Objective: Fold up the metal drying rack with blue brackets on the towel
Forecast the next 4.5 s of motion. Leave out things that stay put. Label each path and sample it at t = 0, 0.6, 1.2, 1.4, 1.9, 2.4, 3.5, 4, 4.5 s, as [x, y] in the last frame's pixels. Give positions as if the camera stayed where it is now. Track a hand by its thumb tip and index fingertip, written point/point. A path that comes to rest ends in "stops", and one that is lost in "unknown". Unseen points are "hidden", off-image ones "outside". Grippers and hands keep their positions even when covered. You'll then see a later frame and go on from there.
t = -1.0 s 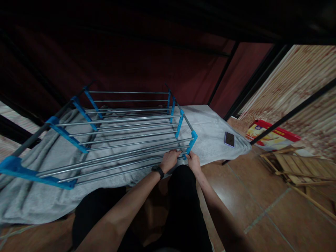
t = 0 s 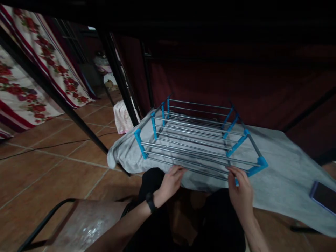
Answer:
left hand: [182, 176]/[189, 172] [142, 146]/[137, 136] [141, 140]/[139, 134] [140, 139]/[138, 133] [138, 138]/[138, 132] [139, 139]/[138, 132] [142, 139]/[143, 140] [143, 138]/[144, 140] [145, 137]/[145, 137]
right hand: [230, 176]/[226, 169] [160, 148]/[160, 148] [159, 144]/[158, 142] [160, 143]/[158, 141] [160, 144]/[158, 141] [160, 144]/[158, 142] [248, 173]/[256, 164] [252, 176]/[255, 163] [252, 175]/[255, 163]

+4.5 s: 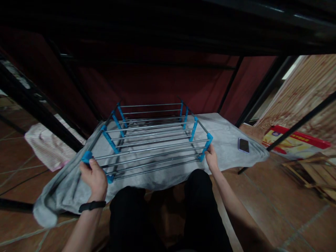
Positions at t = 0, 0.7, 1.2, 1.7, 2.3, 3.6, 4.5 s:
metal rack with blue brackets: [152, 139] [152, 139] [154, 140] [158, 142] stops
left hand: [93, 161]/[94, 161] [93, 162]/[89, 158] [94, 164]/[89, 159] [106, 182]/[95, 175] [111, 188]/[106, 176] [113, 186]/[112, 181] [113, 184]/[113, 183]
right hand: [205, 152]/[205, 142] [204, 152]/[205, 144] [204, 153]/[205, 144] [203, 160]/[206, 153] [201, 164]/[203, 157] [135, 181]/[128, 176] [129, 179]/[124, 179]

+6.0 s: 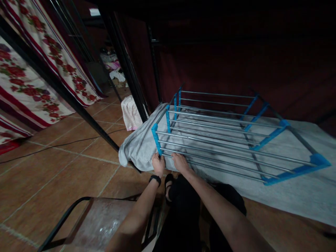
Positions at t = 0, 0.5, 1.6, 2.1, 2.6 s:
metal rack with blue brackets: [213, 134] [208, 130] [202, 131] [202, 129] [210, 130]
left hand: [162, 156]/[163, 156] [162, 156]/[162, 155] [165, 153]/[161, 157] [166, 155]/[163, 154] [178, 171]/[173, 160]

